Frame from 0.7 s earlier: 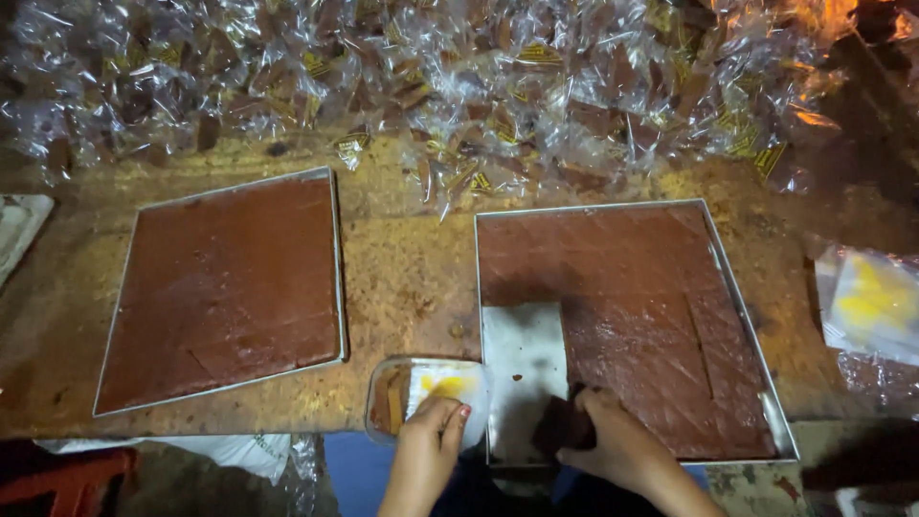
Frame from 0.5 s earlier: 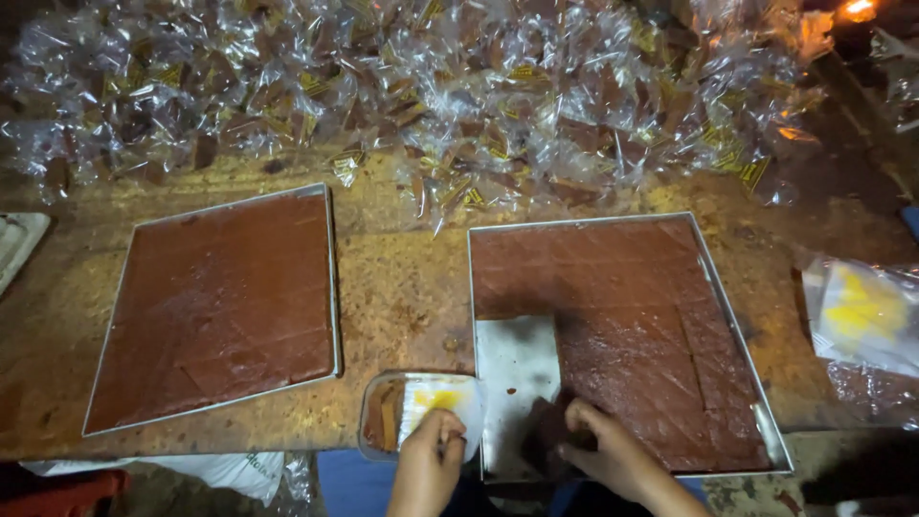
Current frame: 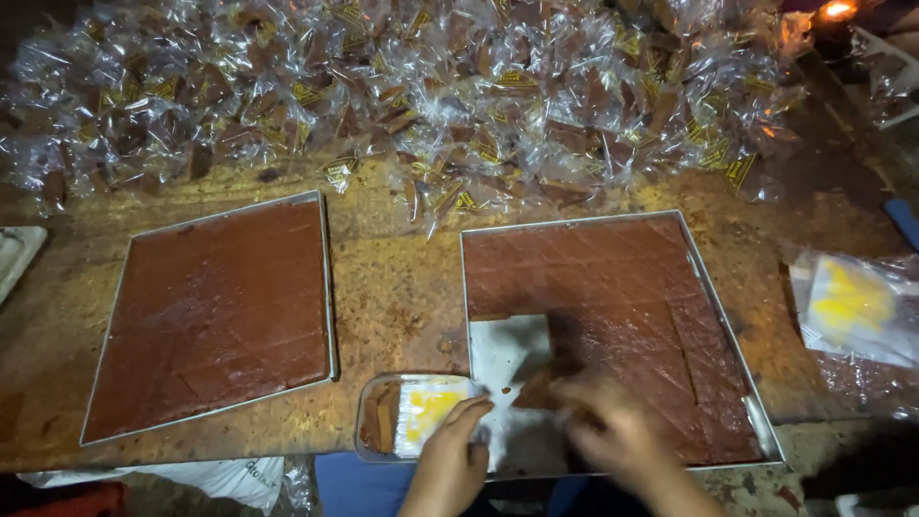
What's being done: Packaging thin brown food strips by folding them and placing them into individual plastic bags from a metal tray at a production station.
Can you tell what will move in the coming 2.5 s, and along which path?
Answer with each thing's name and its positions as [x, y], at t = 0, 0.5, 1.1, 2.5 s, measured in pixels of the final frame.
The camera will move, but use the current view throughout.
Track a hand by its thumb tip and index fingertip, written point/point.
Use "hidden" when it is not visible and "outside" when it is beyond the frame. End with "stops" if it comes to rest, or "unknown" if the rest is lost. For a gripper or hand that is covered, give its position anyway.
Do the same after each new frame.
thin brown food strip: [544, 386] [544, 373] [561, 364] [526, 403]
clear plastic bag with yellow label: [437, 414] [439, 411] [446, 406] [511, 398]
left hand: [472, 445]/[491, 403] [478, 434]/[497, 411] [461, 436]/[471, 437] [533, 443]/[554, 423]
right hand: [559, 411]/[542, 397] [550, 383]/[542, 391] [577, 401]/[545, 375] [555, 399]/[530, 391]

